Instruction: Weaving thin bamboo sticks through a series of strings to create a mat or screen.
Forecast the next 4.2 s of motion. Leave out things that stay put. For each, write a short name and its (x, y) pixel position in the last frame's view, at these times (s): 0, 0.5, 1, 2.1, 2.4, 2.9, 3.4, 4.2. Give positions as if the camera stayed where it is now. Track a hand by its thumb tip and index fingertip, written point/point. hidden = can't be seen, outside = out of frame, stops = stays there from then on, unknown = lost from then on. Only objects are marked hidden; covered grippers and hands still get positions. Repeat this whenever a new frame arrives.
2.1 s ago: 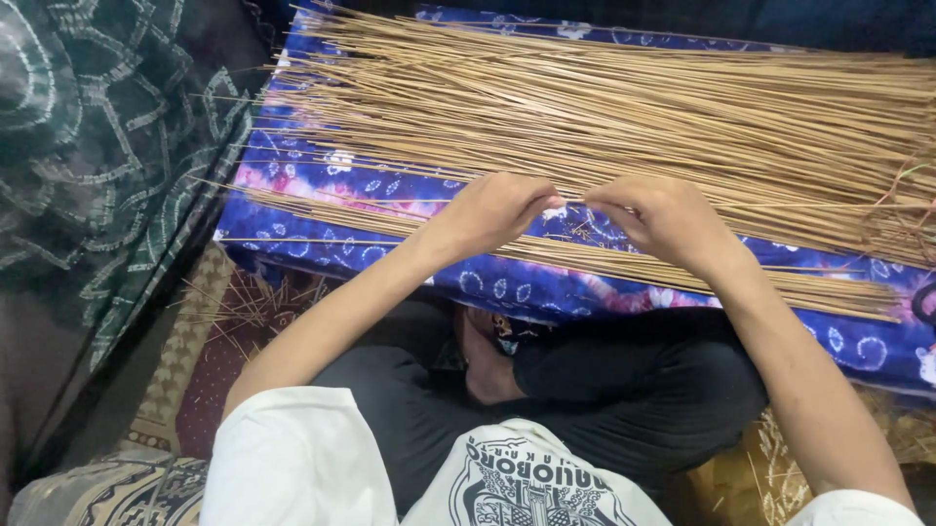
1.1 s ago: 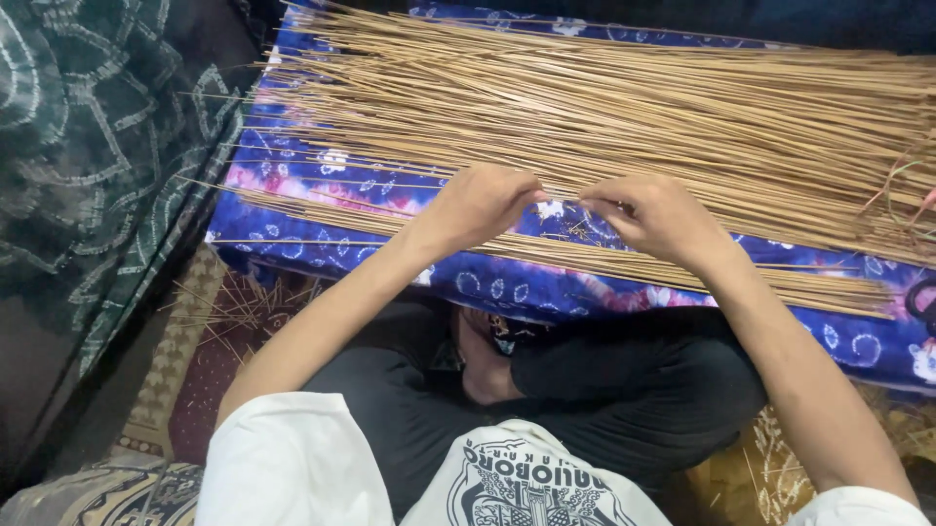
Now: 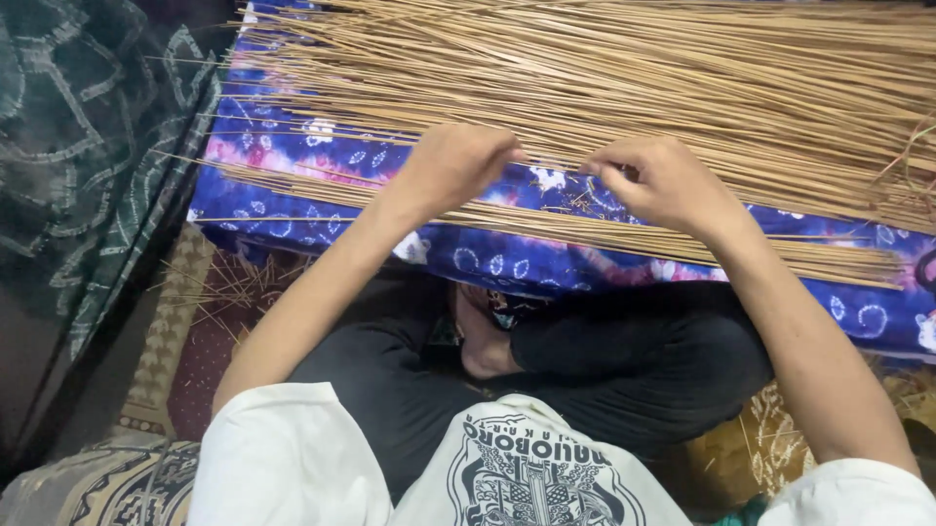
left hand: (509, 156)/(507, 155) (538, 175)/(533, 177) (534, 168)/(532, 175) (524, 169)/(535, 157) (492, 162)/(517, 148) (522, 187)/(537, 182) (536, 225)/(549, 194) (520, 235)/(543, 201)
right hand: (603, 173)/(589, 174) (582, 185)/(572, 184) (581, 181)/(573, 185) (604, 182)/(591, 178) (612, 185)/(604, 182) (582, 193)/(571, 193) (613, 216)/(603, 217) (630, 259)/(617, 219)

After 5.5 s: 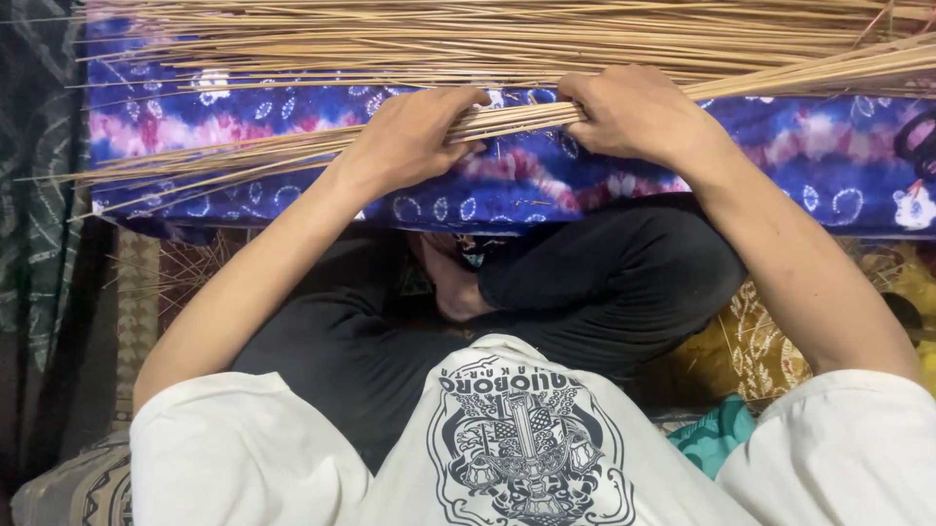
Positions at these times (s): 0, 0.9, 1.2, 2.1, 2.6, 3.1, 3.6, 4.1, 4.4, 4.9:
small bundle of bamboo sticks: (515, 118) (493, 116) (476, 108) (441, 111) (454, 119) (438, 116) (473, 111) (504, 112) (497, 98) (473, 94)
left hand: (471, 147)/(479, 97) (516, 146)/(493, 91) (523, 129)/(456, 107) (533, 109)/(515, 93) (565, 115)/(552, 97) (565, 115)/(556, 106) (547, 110)/(528, 114) (573, 134)/(527, 111) (587, 99)/(534, 90) (567, 95)/(519, 91)
right hand: (584, 123)/(578, 104) (575, 119)/(569, 91) (585, 97)/(607, 80) (736, 85)/outside outside (613, 138)/(609, 54) (660, 72)/(677, 100) (642, 55)/(653, 91) (633, 98)/(658, 81) (748, 71)/(747, 54)

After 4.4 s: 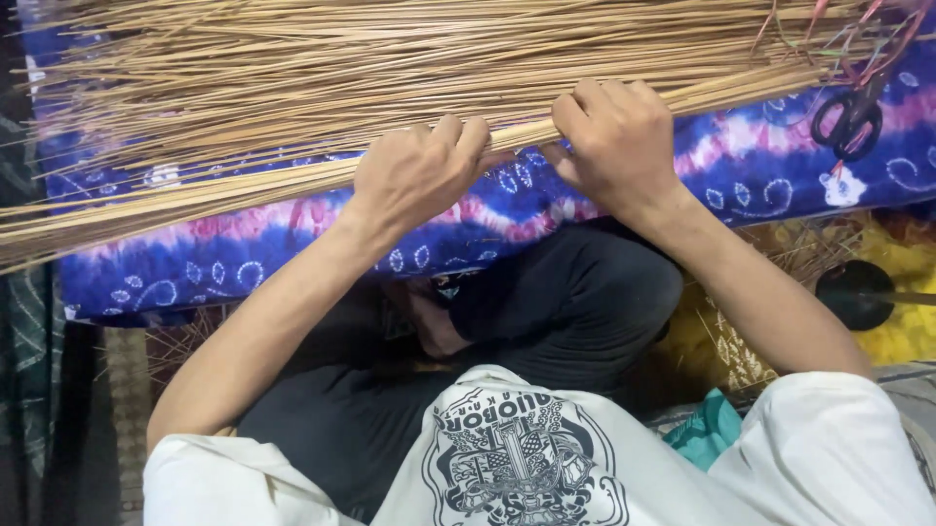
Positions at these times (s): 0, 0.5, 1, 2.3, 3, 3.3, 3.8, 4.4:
small bundle of bamboo sticks: (417, 158) (406, 152) (417, 156) (414, 166) (405, 192) (454, 183) (447, 188) (445, 188)
left hand: (505, 144)/(453, 145) (489, 141)/(441, 145) (488, 155)/(434, 151) (492, 167)/(444, 160) (499, 183)/(468, 176) (455, 183)/(434, 180) (446, 185)/(449, 172) (437, 197)/(441, 180)
right hand: (552, 134)/(568, 119) (647, 99)/(641, 85) (739, 63)/(736, 65) (546, 170)/(565, 70) (550, 191)/(553, 172) (533, 174)/(532, 176) (520, 176)/(515, 175) (534, 184)/(523, 166)

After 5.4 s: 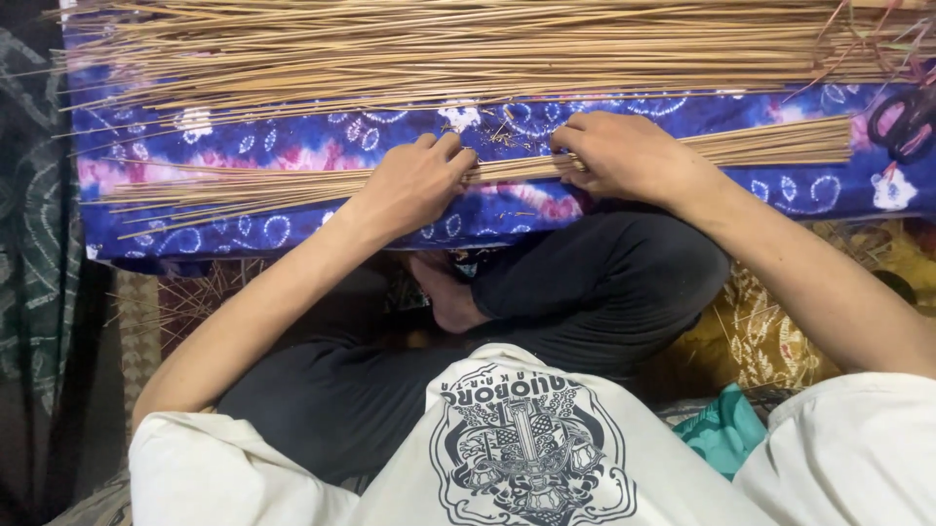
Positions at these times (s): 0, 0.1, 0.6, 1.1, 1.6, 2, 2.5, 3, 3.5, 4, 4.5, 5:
small bundle of bamboo sticks: (494, 171) (494, 170) (483, 171) (448, 180) stops
single thin bamboo stick: hidden hidden hidden hidden (308, 51) (243, 120) (212, 117) (212, 150) (208, 142) (208, 145) (215, 134) (217, 133)
left hand: (459, 188)/(464, 160) (458, 188)/(465, 157) (473, 165)/(463, 111) (465, 38)/(460, 26) (418, 9)/outside (401, 79)/(407, 68) (390, 87)/(393, 88) (437, 103)/(421, 98) (418, 87)/(401, 98) (421, 94)/(412, 87) (432, 98)/(424, 90) (423, 103)/(422, 96)
right hand: (573, 177)/(564, 146) (572, 178)/(564, 146) (540, 139)/(545, 88) (545, 27)/(557, 25) (548, 1)/outside (542, 51)/(525, 41) (539, 71)/(527, 66) (518, 88)/(514, 82) (526, 63)/(528, 56) (529, 78)/(507, 57) (521, 92)/(514, 88) (531, 94)/(509, 80)

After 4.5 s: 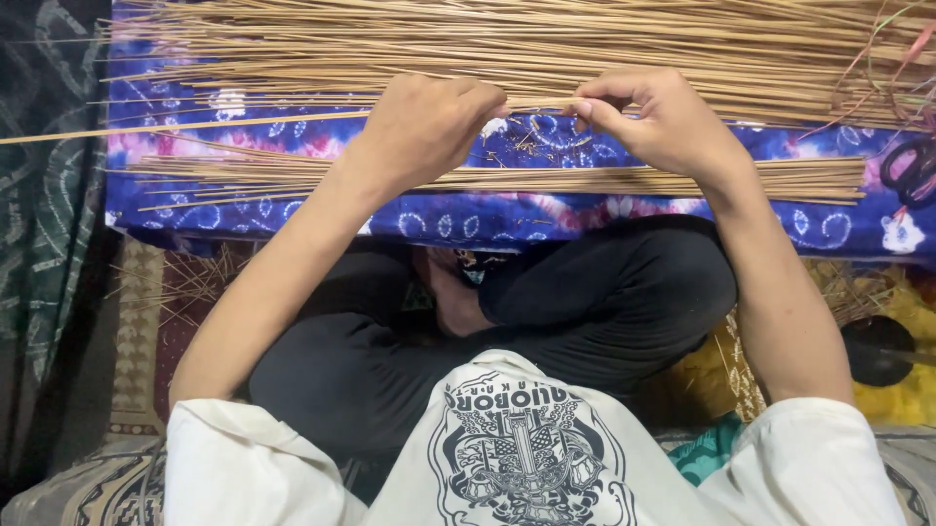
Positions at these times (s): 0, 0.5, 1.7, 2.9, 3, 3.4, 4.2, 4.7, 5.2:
single thin bamboo stick: (285, 118) (286, 118) (280, 116) (299, 123) (297, 101) (330, 108) (391, 124) (379, 119) (379, 106)
left hand: (496, 107)/(489, 98) (484, 111)/(484, 104) (498, 115)/(490, 108) (517, 113)/(504, 117) (494, 100)/(487, 96) (489, 102)/(482, 111) (499, 125)/(498, 133) (495, 119)/(500, 120) (485, 109)/(476, 109)
right hand: (578, 110)/(570, 105) (587, 113)/(565, 98) (580, 123)/(552, 102) (573, 126)/(550, 117) (591, 113)/(575, 111) (584, 104)/(575, 96) (564, 124)/(556, 113) (570, 120)/(561, 108) (573, 118)/(564, 105)

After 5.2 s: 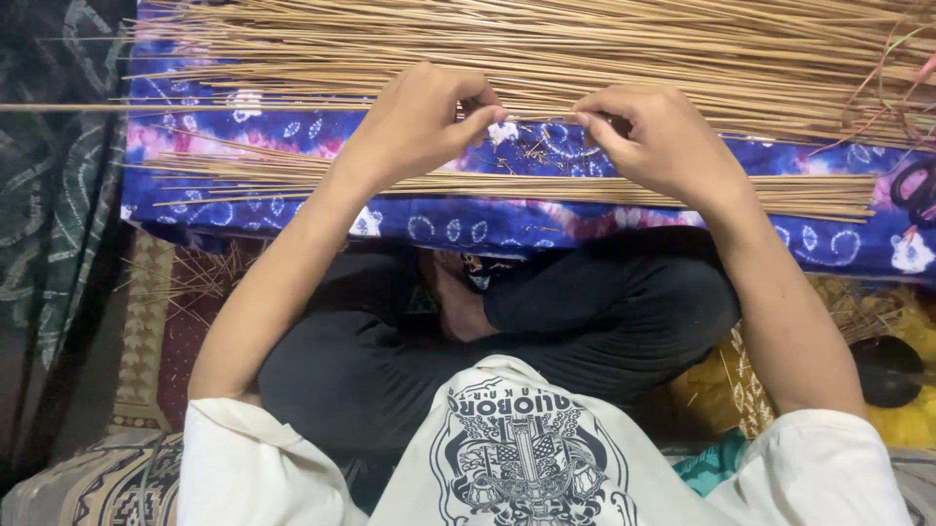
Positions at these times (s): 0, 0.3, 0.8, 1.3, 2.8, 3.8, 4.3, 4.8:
single thin bamboo stick: (395, 108) (431, 121) (466, 117) (450, 119) (586, 123) (667, 128) (668, 107) (689, 118)
left hand: (499, 113)/(490, 113) (504, 121)/(497, 125) (494, 118)/(489, 130) (498, 120)/(504, 123) (516, 126)/(515, 135) (524, 130)/(512, 129) (496, 105)/(489, 111) (521, 124)/(518, 118)
right hand: (586, 124)/(577, 111) (579, 124)/(566, 113) (580, 117)/(573, 107) (576, 117)/(565, 106) (553, 132)/(551, 125) (550, 125)/(552, 118) (571, 93)/(576, 97) (551, 111)/(549, 107)

